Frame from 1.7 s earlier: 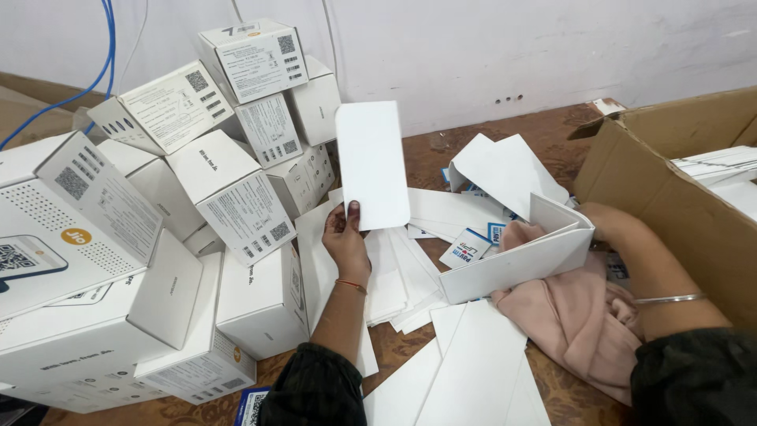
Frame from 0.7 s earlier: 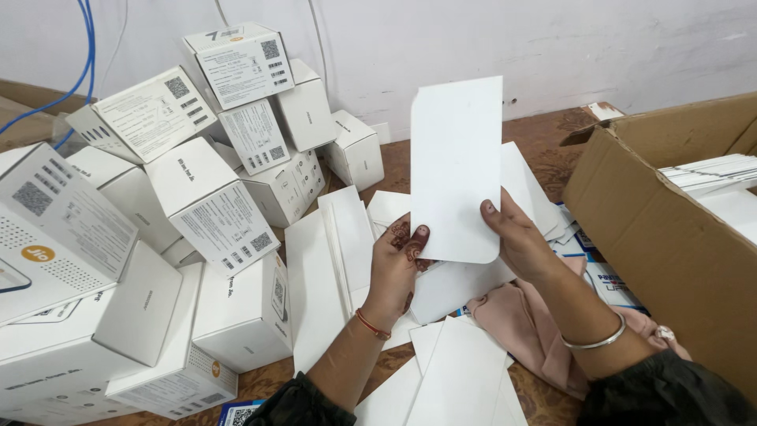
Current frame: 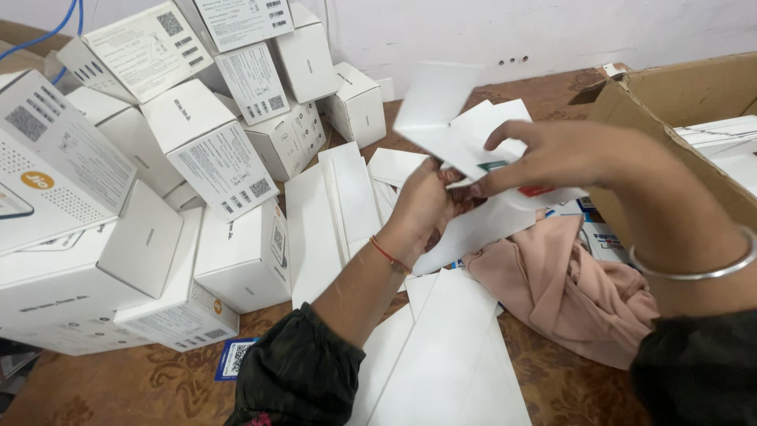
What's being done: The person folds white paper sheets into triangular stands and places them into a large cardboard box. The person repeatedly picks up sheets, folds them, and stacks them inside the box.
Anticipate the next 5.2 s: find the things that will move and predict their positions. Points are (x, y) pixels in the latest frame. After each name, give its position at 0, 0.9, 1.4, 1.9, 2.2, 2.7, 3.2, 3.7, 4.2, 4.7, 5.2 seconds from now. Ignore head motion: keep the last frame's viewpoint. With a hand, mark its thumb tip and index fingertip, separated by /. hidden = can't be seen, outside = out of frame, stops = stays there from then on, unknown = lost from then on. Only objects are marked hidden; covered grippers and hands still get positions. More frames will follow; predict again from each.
white folded QR stand: (455, 136) outside outside outside (750, 166) stops
white folded QR stand: (485, 231) (485, 231) (485, 231) (485, 231) (503, 224) (446, 213) (439, 159) (449, 146) (442, 154) (435, 198) (462, 198)
white folded QR stand: hidden hidden hidden hidden hidden hidden hidden (433, 174) (404, 162) stops
white folded QR stand: hidden hidden hidden hidden hidden hidden hidden (402, 178) (389, 181) (376, 185) (376, 185)
pink cloth: (562, 284) (562, 284) (562, 284) (562, 284) (562, 284) (562, 284) (562, 284) (562, 284) (562, 284) (572, 269) (546, 259)
left hand: (446, 165)/(466, 161) outside (746, 167)/(730, 162) outside (571, 163)/(557, 141) (440, 200)/(432, 196) (433, 183)/(427, 168) (426, 180)/(379, 161) (430, 174)/(416, 160) (410, 208)/(406, 184) (403, 193)/(417, 190)

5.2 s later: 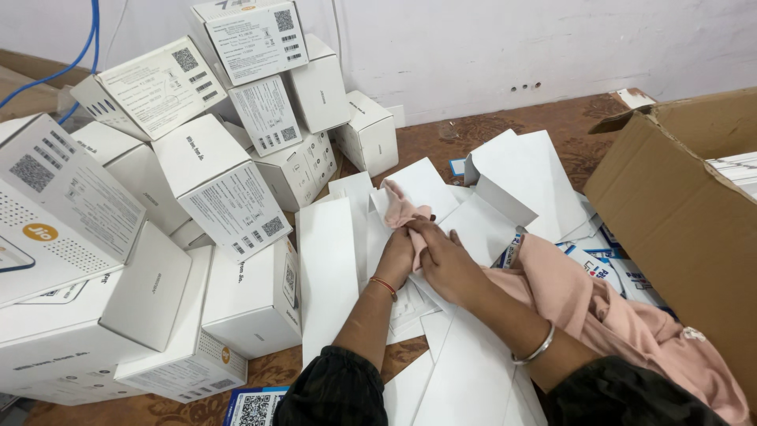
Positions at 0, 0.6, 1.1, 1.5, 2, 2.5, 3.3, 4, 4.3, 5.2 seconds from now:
white folded QR stand: (475, 227) (454, 250) (454, 219) (447, 160) (583, 108) outside outside outside outside outside
pink cloth: (585, 308) (602, 307) (602, 317) (614, 346) stops
left hand: (415, 223)/(429, 219) (437, 239)/(432, 224) (415, 224)/(416, 211) (440, 205)/(418, 187) (613, 178)/(576, 156) outside outside outside outside (463, 226)/(459, 212)
right hand: (429, 246)/(416, 217) (474, 239)/(496, 222) (447, 293)/(462, 281) (495, 231)/(501, 188) (610, 239)/(630, 136) outside outside outside outside (513, 190)/(527, 148)

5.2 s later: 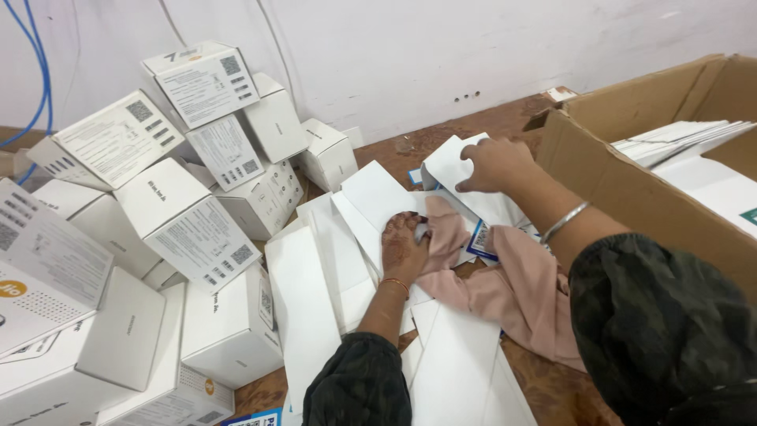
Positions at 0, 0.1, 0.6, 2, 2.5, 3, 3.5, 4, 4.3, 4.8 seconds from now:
white folded QR stand: (464, 172) (468, 167) (472, 171) (521, 112) outside (741, 240) (724, 238) (684, 184) stops
left hand: (427, 232)/(422, 219) (428, 237)/(425, 223) (425, 237)/(423, 221) (498, 120)/(472, 102) (737, 138)/(714, 126) (703, 170)/(699, 162) (682, 166)/(673, 173) (699, 145)/(692, 142) (540, 192)/(528, 181) (447, 238)/(431, 212)
right hand: (463, 193)/(471, 155) (460, 216)/(483, 160) (465, 212)/(498, 153) (597, 196)/(597, 127) outside outside/(743, 239) outside/(697, 246) (729, 276)/(694, 220) (722, 220)/(707, 181) (493, 204)/(485, 176)

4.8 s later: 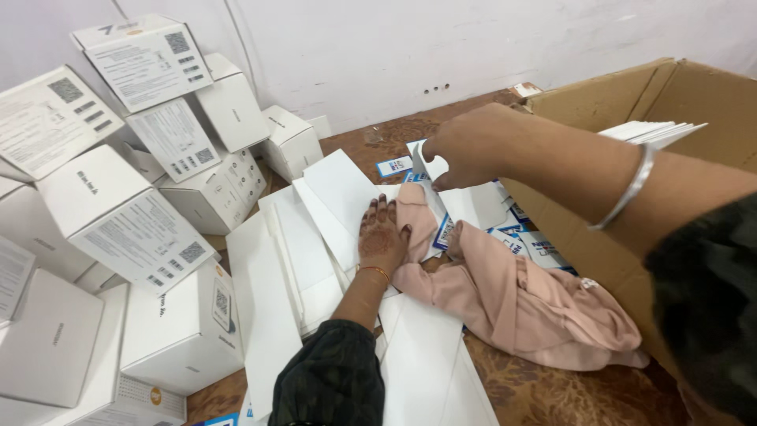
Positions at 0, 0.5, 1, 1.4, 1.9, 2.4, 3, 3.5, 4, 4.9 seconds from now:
white folded QR stand: (467, 195) (444, 160) (433, 144) (385, 213) (352, 205) (397, 185) (701, 153) (756, 229) (729, 209) (712, 204)
left hand: (408, 225)/(392, 199) (401, 227)/(386, 200) (403, 219)/(392, 199) (351, 195)/(364, 180) (295, 197)/(323, 165) (355, 180)/(372, 164) (638, 149)/(631, 108) (668, 173)/(664, 175) (673, 196)/(643, 190) (679, 208)/(641, 193)
right hand: (445, 189)/(439, 162) (431, 206)/(456, 155) (424, 165)/(432, 150) (397, 211)/(394, 185) (395, 270)/(403, 184) (468, 246)/(450, 167) outside/(735, 116) outside (745, 269)/(740, 203) outside/(696, 202)

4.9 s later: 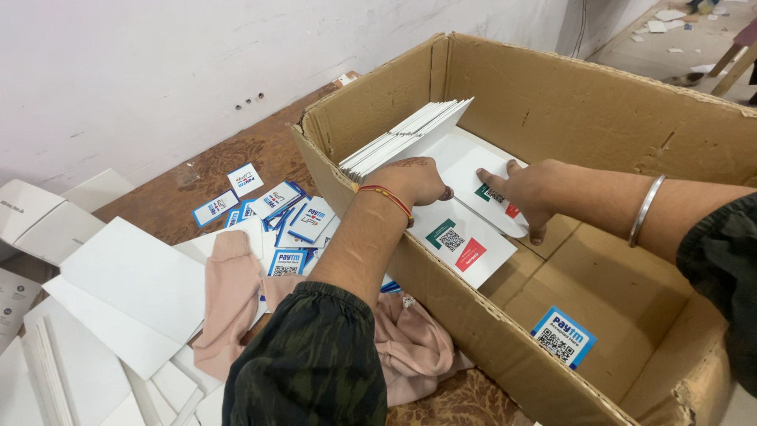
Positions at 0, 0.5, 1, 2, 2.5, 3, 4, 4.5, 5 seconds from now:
white folded QR stand: (132, 275) (132, 275) (132, 275) (132, 275) (147, 253) (128, 240) (0, 324) (67, 315) (92, 313)
white folded QR stand: (110, 325) (110, 325) (110, 325) (110, 325) (110, 325) (110, 325) (122, 294) (122, 267) (181, 184)
left hand: (451, 194)/(425, 182) (452, 195)/(424, 188) (453, 175)/(444, 163) (148, 321)/(123, 294) (157, 308)/(120, 301) (142, 299)/(121, 284) (2, 342)/(39, 314) (70, 341)/(49, 332) (88, 328)/(72, 323)
right hand: (542, 248)/(478, 172) (536, 241)/(481, 172) (505, 225)/(475, 177) (179, 307)/(170, 256) (166, 313)/(182, 253) (149, 299)/(174, 238) (163, 318)/(190, 281) (164, 339)/(186, 271) (186, 246)/(197, 228)

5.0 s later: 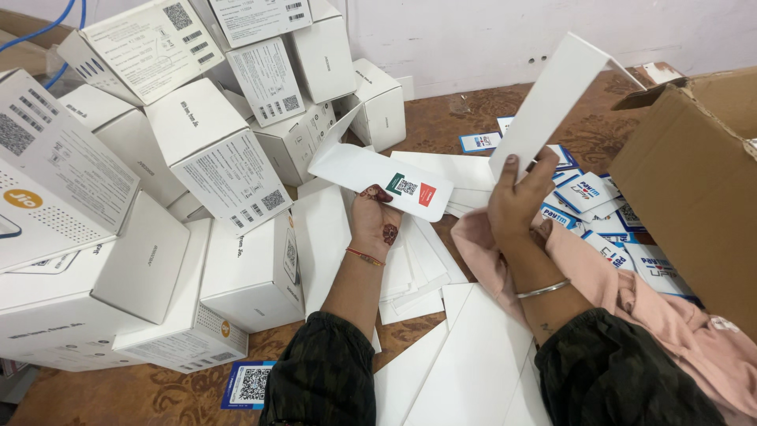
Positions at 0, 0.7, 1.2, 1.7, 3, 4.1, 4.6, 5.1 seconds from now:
white folded QR stand: (378, 180) (370, 171) (397, 168) (541, 154) (445, 162) (476, 228) (479, 226) (457, 174)
white folded QR stand: (550, 106) (405, 190) (461, 195) (746, 97) outside stops
pink cloth: (615, 296) (615, 296) (615, 296) (615, 296) (615, 296) (618, 305) (623, 310) (694, 344)
left hand: (385, 188)/(379, 179) (353, 166)/(377, 144) (402, 185)/(414, 174) (492, 161)/(496, 153) (407, 180)/(389, 170) (422, 219)/(422, 198) (420, 215)/(421, 201) (402, 165)/(399, 142)
right hand: (504, 162)/(521, 152) (418, 250)/(427, 186) (495, 258)/(482, 184) outside (671, 196)/(657, 182) (428, 242)/(432, 208) (444, 235)/(454, 203) (552, 259)/(584, 186)

